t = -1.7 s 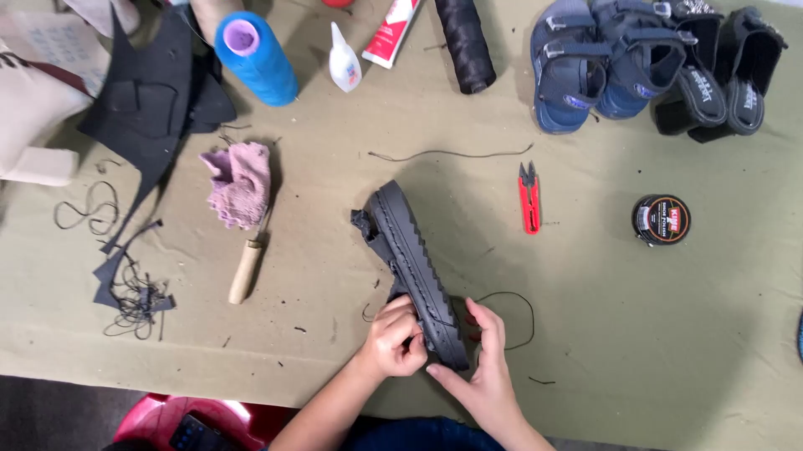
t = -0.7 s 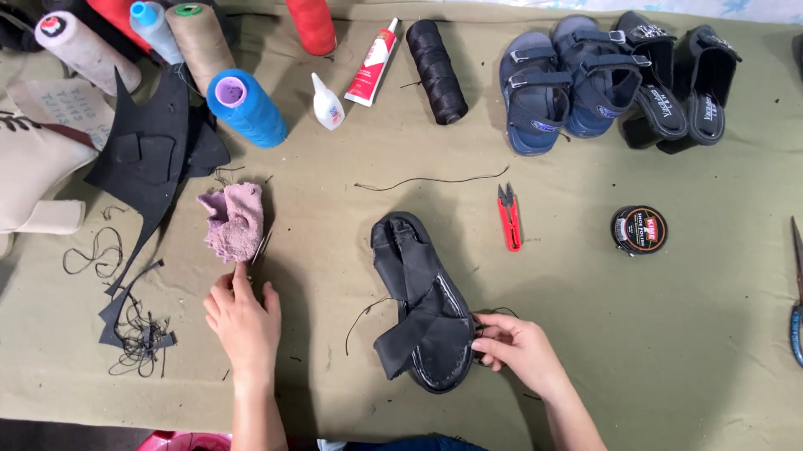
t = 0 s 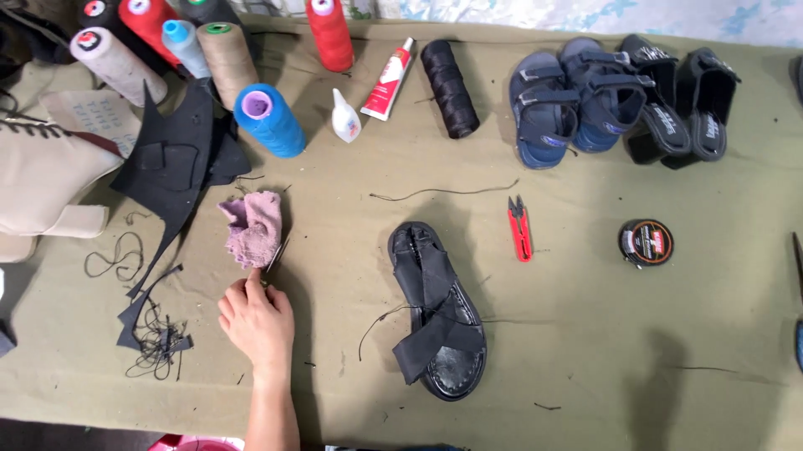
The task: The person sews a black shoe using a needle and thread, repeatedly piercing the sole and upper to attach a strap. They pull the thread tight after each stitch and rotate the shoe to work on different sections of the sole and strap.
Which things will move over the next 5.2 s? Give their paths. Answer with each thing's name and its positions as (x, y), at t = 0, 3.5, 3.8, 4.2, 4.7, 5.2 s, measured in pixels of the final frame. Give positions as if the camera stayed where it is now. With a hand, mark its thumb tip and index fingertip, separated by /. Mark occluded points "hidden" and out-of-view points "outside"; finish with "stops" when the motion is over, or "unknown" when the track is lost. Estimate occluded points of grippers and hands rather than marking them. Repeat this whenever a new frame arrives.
wooden-handled awl: (272, 263) (272, 263) (272, 263) (272, 263) (264, 283) (387, 303)
long black stitching thread: (514, 322) (567, 373) stops
left hand: (271, 293)/(256, 275) (268, 294)/(251, 279) (260, 293)/(249, 277) (262, 295)/(250, 274) (276, 303)/(272, 288) (404, 322)/(400, 304)

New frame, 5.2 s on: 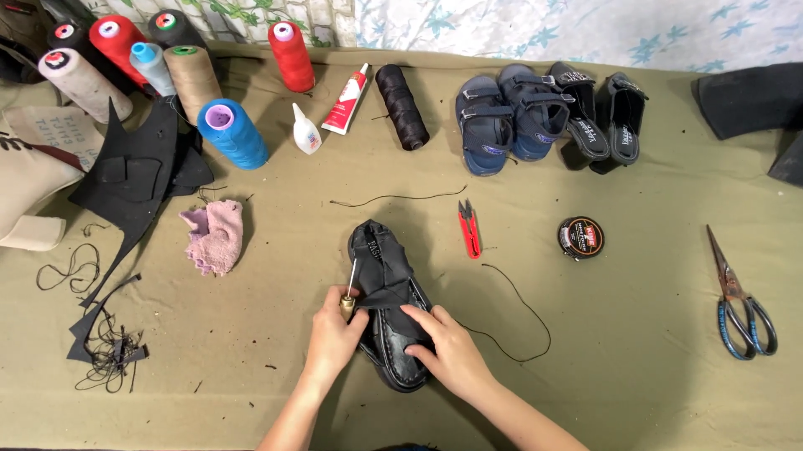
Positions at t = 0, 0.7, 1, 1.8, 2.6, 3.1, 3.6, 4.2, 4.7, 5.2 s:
black cross-strap sandal: (390, 304) (391, 307) (392, 306) (384, 276) (387, 305) (374, 307) (376, 312) (382, 301) stops
wooden-handled awl: (348, 301) (342, 302) (353, 319) (462, 318) (368, 285) (341, 291) (370, 286) (352, 284) (365, 307) (391, 319)
left hand: (360, 312)/(357, 297) (355, 311)/(350, 297) (379, 320)/(375, 310) (474, 330)/(485, 308) (366, 288)/(377, 277) (345, 296)/(353, 289) (377, 287)/(381, 278) (355, 293)/(362, 277) (370, 326)/(371, 271) (384, 328)/(401, 298)
right hand: (410, 347)/(405, 309) (418, 346)/(419, 330) (407, 342)/(406, 324) (416, 342)/(418, 320) (396, 336)/(396, 306) (390, 335)/(395, 308) (406, 311)/(397, 309) (419, 300)/(416, 286) (409, 335)/(413, 309) (417, 331)/(407, 319)

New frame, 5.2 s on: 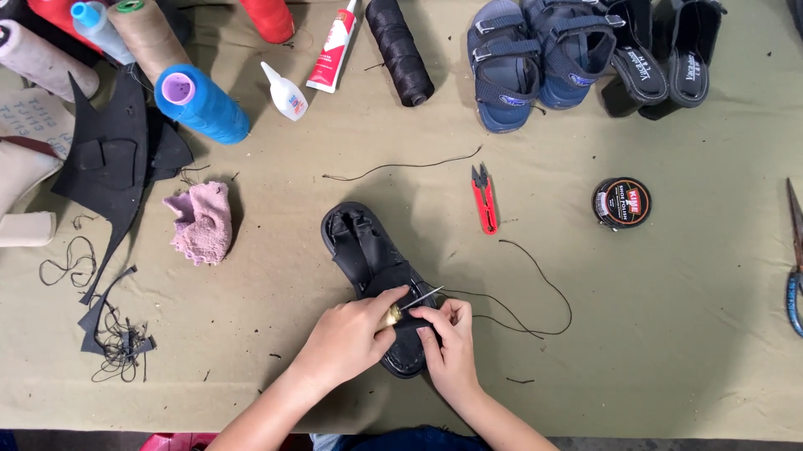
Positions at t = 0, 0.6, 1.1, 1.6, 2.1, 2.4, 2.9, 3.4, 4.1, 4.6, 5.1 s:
black cross-strap sandal: (381, 283) (382, 286) (385, 282) (380, 288) (388, 281) (393, 287) (394, 280) (399, 278) stops
wooden-handled awl: (393, 314) (375, 321) (436, 385) (356, 387) (393, 382) (388, 343) (392, 319) (389, 339) (399, 324) stops
left hand: (384, 327)/(403, 291) (370, 328)/(373, 319) (422, 352)/(414, 375) (354, 377)/(362, 378) (384, 381)/(406, 370) (388, 349)/(397, 330) (379, 338)/(393, 301) (385, 352)/(385, 335) (395, 333)/(373, 340) (398, 334)/(376, 336) (394, 330)/(379, 328)
right hand: (423, 326)/(411, 312) (419, 329)/(418, 315) (425, 325)/(446, 315) (411, 328)/(416, 323) (425, 330)/(432, 343) (417, 337)/(417, 322) (409, 350)/(415, 324) (456, 312)/(446, 298) (458, 299)/(452, 291) (438, 305)/(437, 302) (417, 360)/(445, 316)

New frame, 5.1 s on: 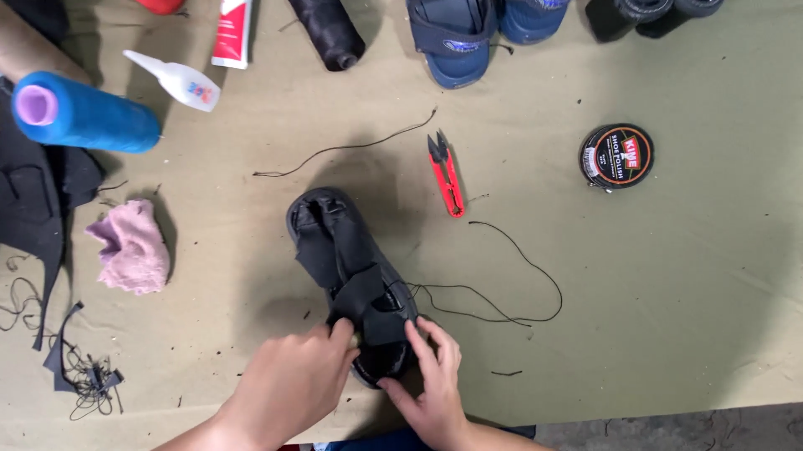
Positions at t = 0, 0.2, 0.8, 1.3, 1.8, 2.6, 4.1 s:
black cross-strap sandal: (354, 286) (354, 281) (347, 279) (351, 275) (349, 276) (350, 272) (322, 315)
wooden-handled awl: (354, 340) (351, 343) hidden hidden hidden (385, 321) hidden
left hand: (351, 350)/(333, 352) (350, 353)/(331, 346) (355, 357)/(331, 342) (360, 343)/(344, 334) (366, 354)/(352, 334) (376, 337)/(364, 338) (325, 380)/(326, 373)
right hand: (383, 378)/(411, 324) (384, 373)/(409, 328) (383, 364)/(400, 333) (385, 363)/(397, 337) (386, 360)/(395, 336) (388, 363)/(391, 348) (386, 383)/(374, 372)

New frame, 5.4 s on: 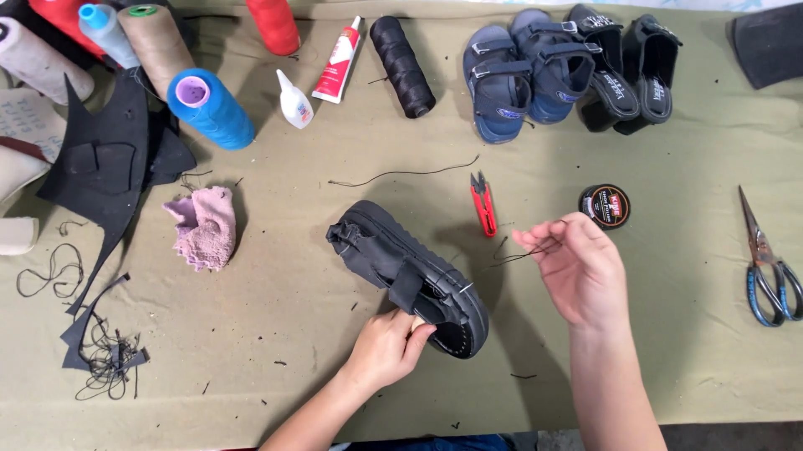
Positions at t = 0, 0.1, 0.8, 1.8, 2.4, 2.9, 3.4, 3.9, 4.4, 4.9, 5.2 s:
black cross-strap sandal: (410, 278) (409, 278) (407, 278) (409, 276) (410, 272) (409, 275) (411, 274) (414, 270) (418, 267) (396, 280) (385, 289)
wooden-handled awl: (418, 322) (417, 322) (414, 325) (421, 326) (421, 323) (418, 326) (422, 318) (428, 314) (434, 310) (413, 336) (403, 348)
long black stitching thread: (527, 252) (526, 251) (500, 282) (499, 279) (496, 278) (494, 278) (494, 277) (491, 281) (482, 269) (487, 291) (480, 297)
left hand: (427, 326)/(413, 330) (425, 327)/(414, 331) (424, 328)/(419, 324) (430, 327)/(415, 306) (434, 326)/(415, 297) (425, 328)/(419, 311) (430, 323)/(422, 307) (434, 320)/(424, 307) (440, 318)/(424, 313) (422, 340)/(404, 315) (411, 353)/(397, 326)
right hand: (568, 227)/(558, 233) (554, 230)/(544, 229) (474, 295)/(478, 288) (484, 303)/(473, 293) (447, 326)/(473, 286) (487, 295)/(479, 285) (496, 299)/(485, 282) (494, 299)/(477, 285) (456, 313)/(479, 280) (444, 319)/(459, 297) (432, 330)/(453, 308)

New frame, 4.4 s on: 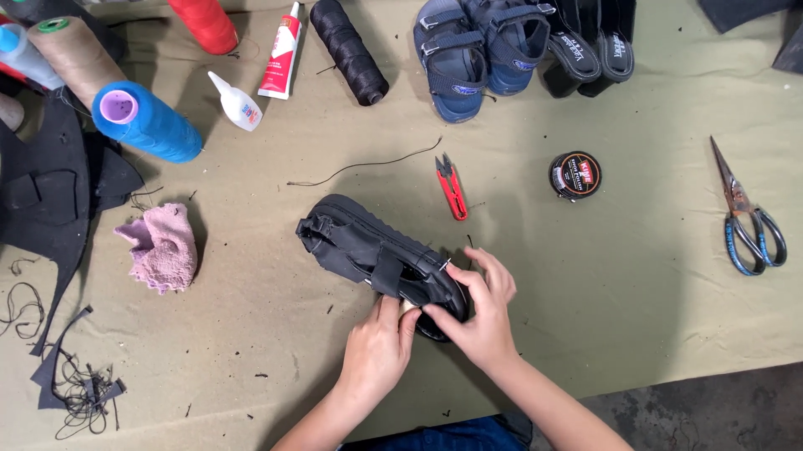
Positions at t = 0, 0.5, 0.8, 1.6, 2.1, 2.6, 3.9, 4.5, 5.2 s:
black cross-strap sandal: (385, 264) (365, 281) (355, 290) (354, 289) (359, 288) (353, 293) (351, 300) (352, 300) (368, 278)
wooden-handled awl: (408, 306) (390, 334) (382, 348) (377, 352) (381, 345) (381, 348) (382, 365) stops
long black stitching thread: (459, 254) (464, 272) (454, 281) (452, 277) (441, 265) (442, 272) (435, 282) (432, 281) (427, 249)
left hand: (414, 313)/(398, 310) (398, 338)/(379, 314) (390, 352)/(373, 326) (389, 355)/(374, 331) (393, 346)/(380, 320) (392, 349)/(374, 318) (375, 366)/(395, 367) (377, 371)/(391, 372) (386, 380)/(376, 379)
right hand: (427, 307)/(447, 271) (417, 315)/(430, 291) (407, 327)/(424, 303) (411, 322)/(419, 294) (412, 313)/(424, 290) (414, 314)/(425, 294) (412, 320)/(420, 295) (410, 322)/(414, 297) (422, 298)/(440, 268)

